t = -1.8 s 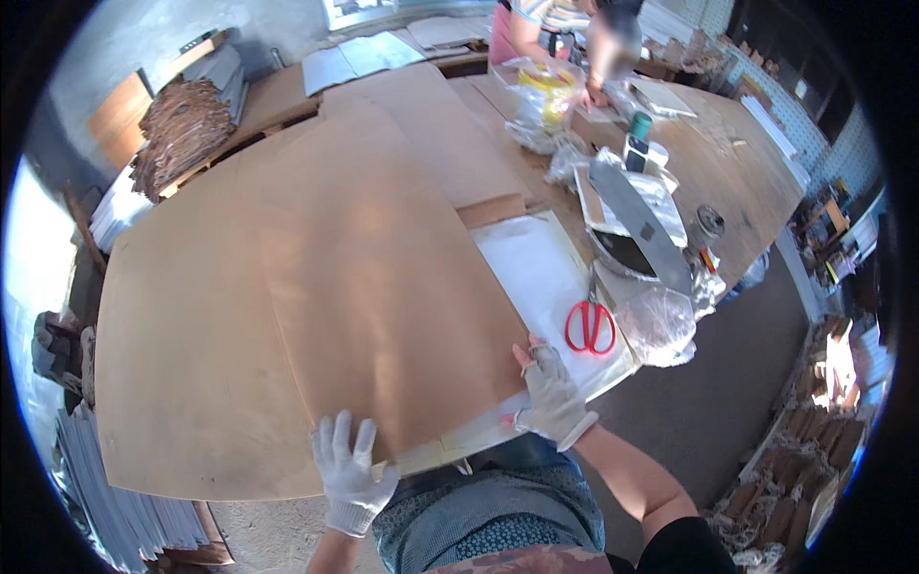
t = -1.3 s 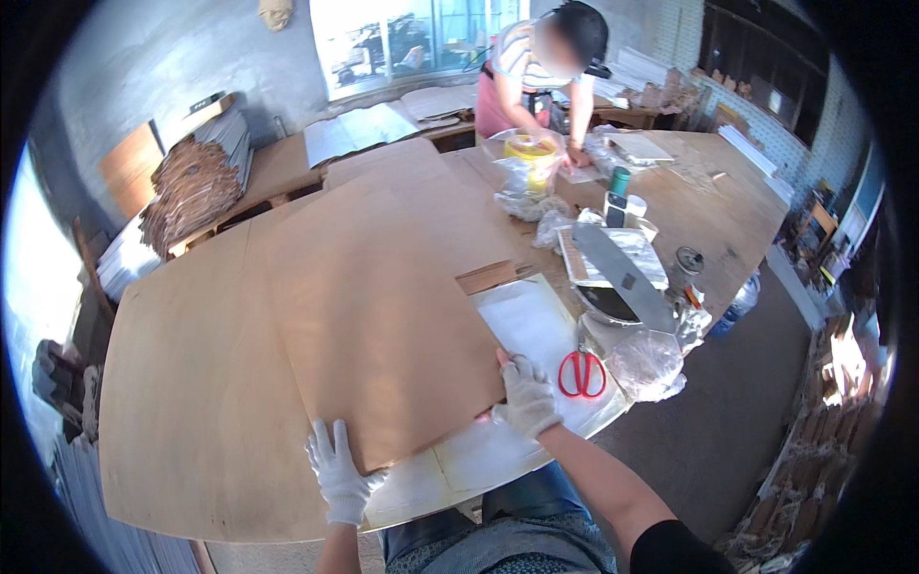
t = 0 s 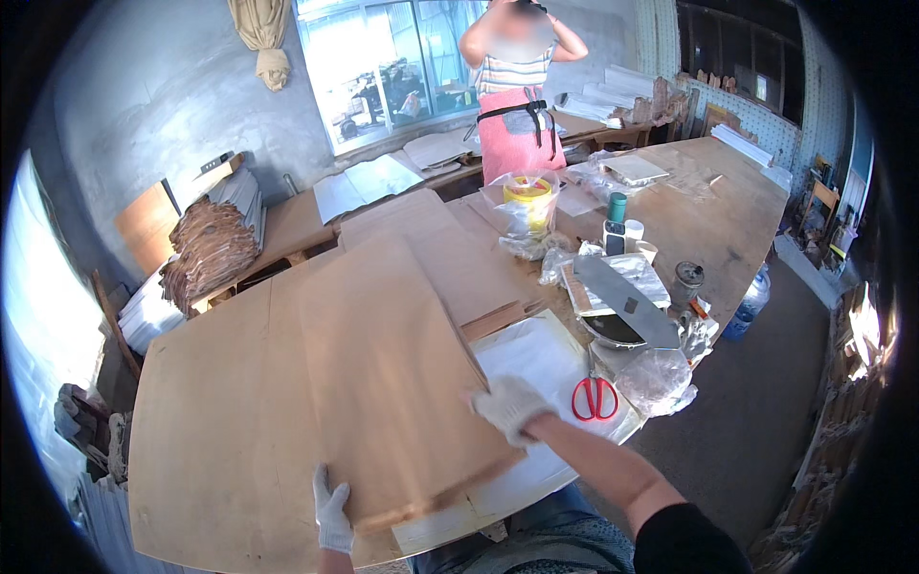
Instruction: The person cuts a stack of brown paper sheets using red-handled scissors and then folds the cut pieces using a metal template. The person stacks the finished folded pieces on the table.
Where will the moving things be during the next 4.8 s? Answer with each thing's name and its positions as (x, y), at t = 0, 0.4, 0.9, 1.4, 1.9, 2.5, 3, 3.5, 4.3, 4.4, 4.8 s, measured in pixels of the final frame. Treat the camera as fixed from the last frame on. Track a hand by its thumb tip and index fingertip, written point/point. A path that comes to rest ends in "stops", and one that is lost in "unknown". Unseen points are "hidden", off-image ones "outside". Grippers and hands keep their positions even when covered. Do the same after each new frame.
stack of brown paper sheets: (395, 373) (421, 416) (440, 431) (440, 439) (512, 549) stops
brown paper sheet: hidden hidden hidden hidden (417, 425) (409, 406) (407, 406) (421, 394) (419, 395) (420, 395) (441, 400)
left hand: (347, 488)/(325, 464) (346, 523)/(338, 509) (372, 506)/(364, 511) (366, 537)/(357, 521) (374, 557)/(380, 544) (367, 509)/(363, 507) (424, 482)/(410, 471) (453, 523)/(427, 484) (431, 521)/(425, 493) (434, 529)/(427, 503) (493, 494)/(492, 481)
right hand: (465, 398)/(492, 401) (521, 461)/(545, 469) (541, 467)/(566, 468) (602, 511)/(571, 489) (584, 460)/(585, 451) (544, 415)/(551, 420) (465, 455)/(447, 431) (520, 428)/(522, 402) (475, 459)/(471, 449) (477, 456)/(470, 445) (545, 418)/(531, 411)

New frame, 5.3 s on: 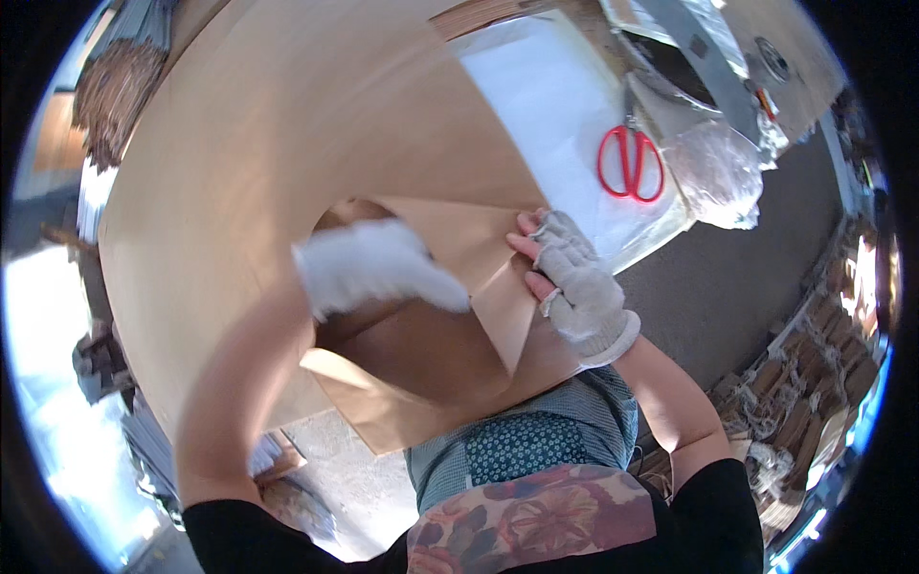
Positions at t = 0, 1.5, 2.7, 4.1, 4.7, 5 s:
brown paper sheet: (373, 165) (309, 195) (352, 214) (350, 177) (343, 242) (343, 242)
metal template plate: (696, 43) (696, 43) (696, 43) (690, 30) (429, 321) (430, 320)
left hand: (459, 295)/(441, 292) (271, 332)/(283, 286) (401, 293)/(350, 246) (405, 352)/(349, 310) (374, 393)/(353, 374) (371, 391)/(355, 381)
right hand: (531, 278)/(520, 237) (453, 283)/(421, 196) (490, 409)/(476, 409) (745, 97)/(758, 93) (572, 246)/(567, 207) (568, 238)/(566, 205)

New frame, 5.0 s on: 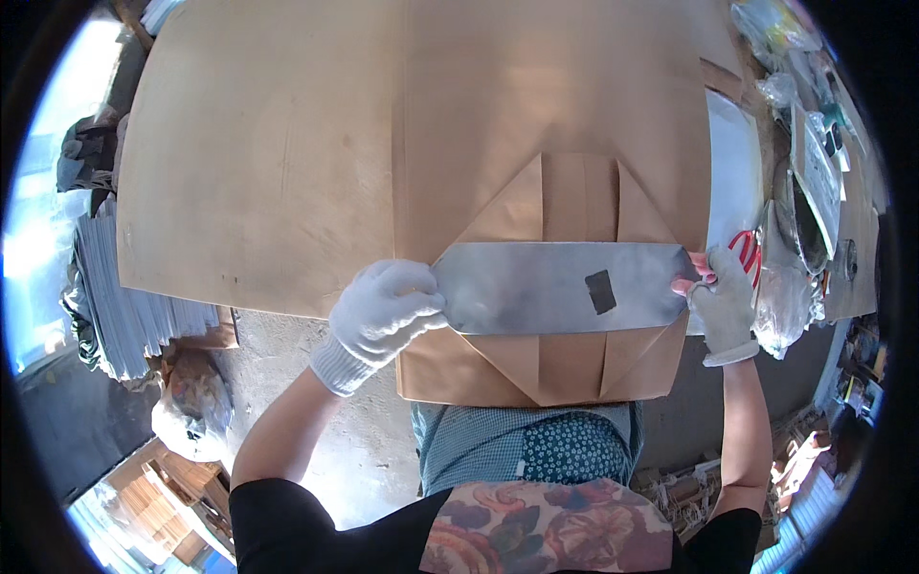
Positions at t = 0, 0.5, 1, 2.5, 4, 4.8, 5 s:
brown paper sheet: (553, 165) (568, 161) (565, 166) (546, 145) (267, 139) stops
brown paper sheet: hidden hidden hidden hidden (537, 168) (542, 191) (554, 209)
metal template plate: (563, 287) (572, 279) (575, 272) (607, 113) stops
left hand: (444, 325)/(439, 306) (492, 346)/(498, 333) (499, 339)/(509, 311) (543, 266)/(551, 228) (183, 257)/(164, 245) (378, 321)/(411, 300) (374, 318)/(405, 296)
right hand: (681, 286)/(693, 262) (667, 266)/(670, 232) (656, 321)/(665, 281) (567, 255)/(567, 211) (666, 383)/(669, 348) (673, 396)/(670, 379) (675, 389)/(672, 366)

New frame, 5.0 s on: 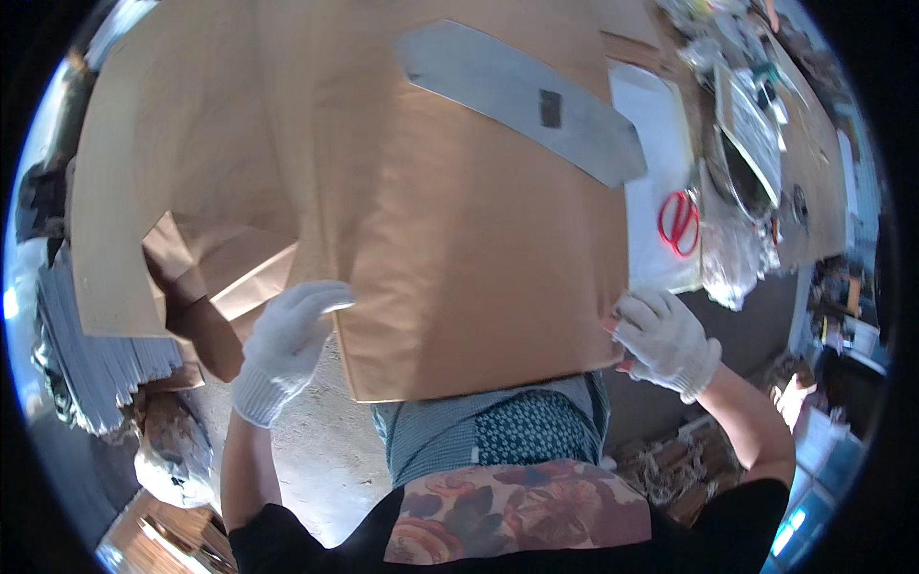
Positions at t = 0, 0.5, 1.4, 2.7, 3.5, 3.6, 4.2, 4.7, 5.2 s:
brown paper sheet: (481, 201) (492, 211) (468, 132) (465, 76) (464, 87) (467, 86) (467, 62) (485, 90) (498, 128)
left hand: (318, 326)/(344, 300) (321, 325)/(341, 296) (347, 242)/(338, 261) (442, 276)/(442, 229) (509, 326)/(511, 309) (507, 326)/(511, 308) (471, 209)/(472, 146) (475, 316)/(494, 257) (517, 331)/(519, 305)
right hand: (630, 354)/(620, 333) (632, 351)/(632, 346) (629, 193)/(625, 196) (596, 207)/(614, 190) (512, 238)/(529, 208) (512, 239)/(529, 209) (578, 231)/(598, 221) (559, 292)/(563, 271) (640, 243)/(642, 212)

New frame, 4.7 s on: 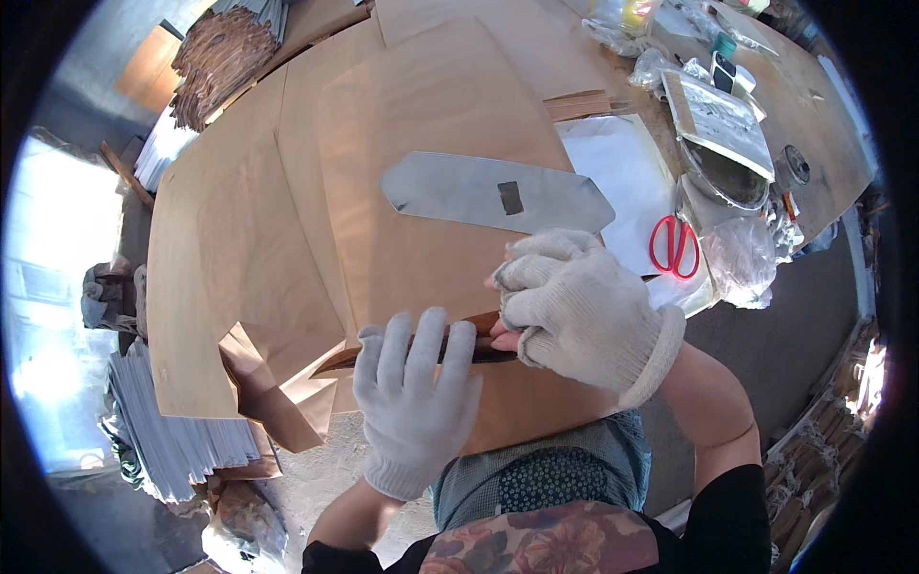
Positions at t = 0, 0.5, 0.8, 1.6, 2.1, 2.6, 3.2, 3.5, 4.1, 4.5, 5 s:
brown paper sheet: (445, 201) (482, 223) (470, 235) (466, 245) (459, 238) (459, 258) (456, 249) (451, 230) (451, 245) (451, 245) (465, 258)
metal template plate: (495, 194) (495, 194) (495, 194) (495, 194) (495, 194) (495, 194) (495, 194) (485, 191) (503, 340) (488, 348) (489, 346)
left hand: (467, 376)/(460, 327) (526, 388)/(527, 366) (554, 336)/(557, 310) (511, 272)/(488, 276) (497, 259)/(482, 247) (402, 333)/(394, 298) (467, 302)/(434, 257) (473, 326)/(439, 277) (411, 396)/(389, 358) (403, 398)/(397, 385) (450, 412)/(453, 396)
right hand: (518, 344)/(519, 326) (601, 285)/(591, 257) (627, 318)/(619, 294) (575, 360)/(574, 309) (547, 354)/(548, 293) (498, 310)/(482, 258) (520, 441)/(501, 434) (552, 224)/(554, 196) (636, 295)/(634, 280) (619, 305)/(618, 283) (603, 325)/(586, 293)

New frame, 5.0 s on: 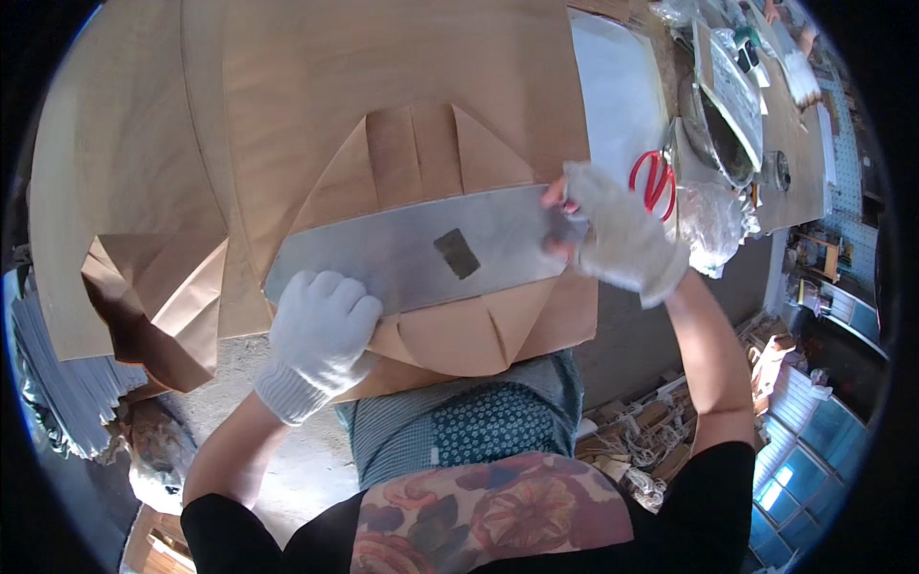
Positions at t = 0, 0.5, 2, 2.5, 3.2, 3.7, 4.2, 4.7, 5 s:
brown paper sheet: (409, 129) (403, 128) (400, 103) (353, 65) (150, 178) (133, 186) stops
brown paper sheet: hidden hidden hidden hidden (405, 126) (418, 150) (411, 105) (407, 91) (407, 93)
metal template plate: (424, 254) (420, 215) (327, 277) (439, 188) (447, 73) stops
left hand: (366, 338)/(373, 320) (362, 283)/(332, 210) (299, 273)/(285, 227) (244, 266)/(248, 265) (98, 323)/(88, 331) (265, 325)/(287, 313) (236, 288)/(254, 284) (270, 224)/(261, 239) (341, 212)/(324, 175)
right hand: (569, 250)/(558, 208) (536, 263)/(532, 189) (539, 214)/(525, 174) (591, 149)/(591, 123) (598, 320)/(592, 276) (618, 314)/(619, 309) (666, 152)/(652, 158) (594, 148)/(596, 146) (584, 166)/(593, 159)

